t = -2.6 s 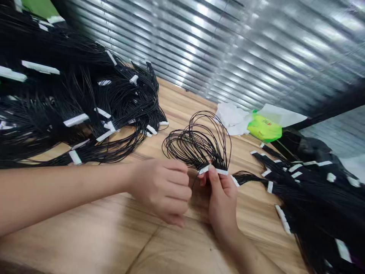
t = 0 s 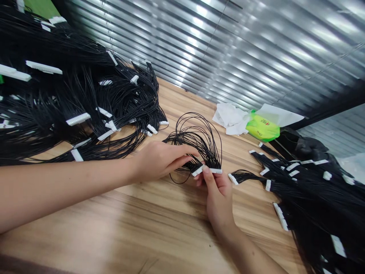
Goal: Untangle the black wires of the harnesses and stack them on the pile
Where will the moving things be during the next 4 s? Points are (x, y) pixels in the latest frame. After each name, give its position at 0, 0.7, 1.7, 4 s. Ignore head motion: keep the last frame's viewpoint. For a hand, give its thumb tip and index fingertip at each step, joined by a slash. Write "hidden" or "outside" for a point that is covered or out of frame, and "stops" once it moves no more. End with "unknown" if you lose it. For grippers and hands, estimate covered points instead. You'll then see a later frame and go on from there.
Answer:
black wire harness with white connectors: (196, 145) (195, 147) (184, 146) hidden
left hand: (189, 158)/(197, 154) (190, 159)/(193, 157) (180, 224)/(175, 207) (186, 174)/(189, 173)
right hand: (204, 166)/(199, 172) (200, 167)/(195, 178) (199, 166)/(194, 178) (218, 162)/(215, 155)

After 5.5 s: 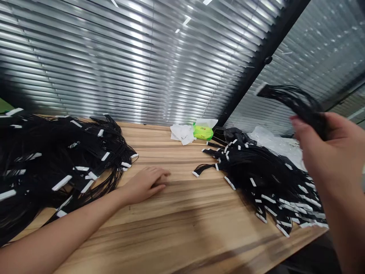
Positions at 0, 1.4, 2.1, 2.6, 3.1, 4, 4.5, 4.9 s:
black wire harness with white connectors: (299, 105) (167, 164) (169, 162) (170, 164) (167, 167) (156, 161) (159, 158) (154, 161)
left hand: (165, 185)/(169, 174) (167, 183)/(171, 184) (161, 167)/(164, 172) (169, 188)/(160, 197) (168, 188)/(171, 186) (165, 177)/(171, 176) (164, 181)/(168, 189) (165, 176)/(169, 183)
right hand: (289, 132)/(278, 120) (171, 171)/(167, 182) (168, 175)/(164, 178) (169, 175)/(169, 163) (166, 181)/(164, 168) (165, 181)/(168, 179) (165, 181)/(167, 181) (164, 180)/(163, 179)

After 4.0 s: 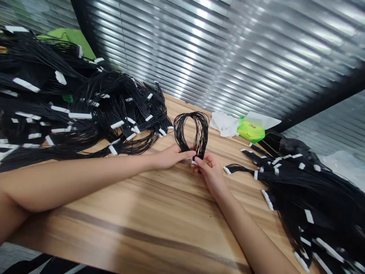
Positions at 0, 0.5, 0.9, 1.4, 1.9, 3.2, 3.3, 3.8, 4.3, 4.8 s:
black wire harness with white connectors: (192, 135) (195, 133) (190, 134) (189, 136) (204, 133) (200, 136) (204, 135) (213, 134) (205, 136) (202, 137)
left hand: (197, 153)/(202, 155) (195, 156)/(196, 166) (197, 152)/(199, 160) (198, 154)/(206, 158) (195, 140)/(194, 150) (192, 146)/(190, 147) (192, 146)/(185, 146) (190, 144)/(190, 142) (189, 143)/(195, 148) (190, 143)/(194, 149)
right hand: (195, 157)/(198, 157) (194, 157)/(195, 158) (194, 155)/(193, 154) (191, 158)/(186, 161) (200, 155)/(197, 157) (202, 155)/(199, 157) (206, 153)/(203, 155) (207, 153)/(203, 156) (204, 155)/(200, 158) (204, 155)/(200, 157)

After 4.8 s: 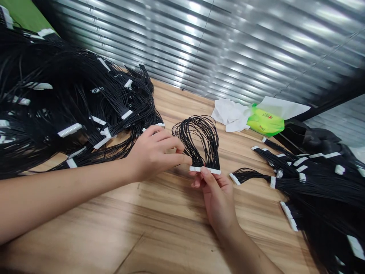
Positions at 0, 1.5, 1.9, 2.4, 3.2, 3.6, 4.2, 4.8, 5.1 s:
black wire harness with white connectors: (198, 142) (206, 139) (198, 142) (197, 142) (219, 139) (220, 138) (212, 139) (202, 142) (198, 143)
left hand: (182, 152)/(188, 160) (181, 160)/(193, 161) (182, 157)/(189, 161) (182, 160)/(188, 165) (179, 183)/(167, 181) (176, 145)/(160, 159) (182, 158)/(181, 159) (181, 157)/(193, 163) (182, 159)/(189, 166)
right hand: (202, 169)/(197, 171) (205, 169)/(199, 172) (202, 169)/(197, 173) (201, 170)/(195, 174) (218, 163)/(213, 166) (217, 165)/(211, 170) (210, 168)/(203, 171) (204, 171)/(197, 175) (201, 173)/(195, 176)

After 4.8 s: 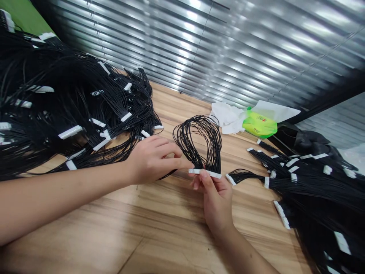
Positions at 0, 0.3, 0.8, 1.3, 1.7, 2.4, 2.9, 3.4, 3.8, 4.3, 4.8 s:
black wire harness with white connectors: (200, 144) (196, 144) (196, 145) (211, 140) (209, 140) (207, 141) (201, 142) (199, 144) (198, 146) (206, 142) (204, 142)
left hand: (180, 158)/(191, 164) (180, 160)/(187, 166) (184, 161)/(184, 163) (176, 164)/(162, 170) (171, 189)/(151, 185) (173, 146)/(180, 146) (181, 161)/(187, 158) (182, 161)/(189, 162) (185, 162)/(177, 161) (173, 220)/(157, 198) (173, 153)/(180, 156)
right hand: (201, 171)/(195, 176) (199, 173)/(193, 177) (199, 172)/(193, 176) (209, 168)/(202, 172) (208, 170)/(202, 177) (207, 168)/(202, 172) (204, 170)/(198, 174) (202, 169)/(196, 173) (199, 171)/(193, 177) (208, 168)/(202, 172) (205, 170)/(199, 174)

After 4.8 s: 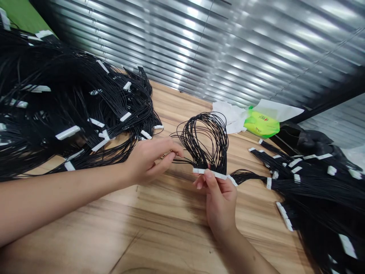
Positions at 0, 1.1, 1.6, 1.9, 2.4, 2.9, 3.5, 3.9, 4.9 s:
black wire harness with white connectors: (205, 143) (194, 146) (196, 145) (202, 143) (204, 142) stops
left hand: (173, 153)/(180, 157) (183, 161)/(187, 162) (184, 165)/(170, 164) (179, 207)/(162, 191) (178, 173)/(169, 173) (177, 152)/(177, 154) (181, 157)/(183, 157) stops
right hand: (205, 171)/(200, 176) (200, 172)/(194, 175) (203, 170)/(197, 173) (207, 167)/(204, 173) (206, 171)/(201, 175) (206, 172)/(201, 176) (203, 173)/(198, 178) (202, 173)/(196, 178) (200, 175)/(196, 185)

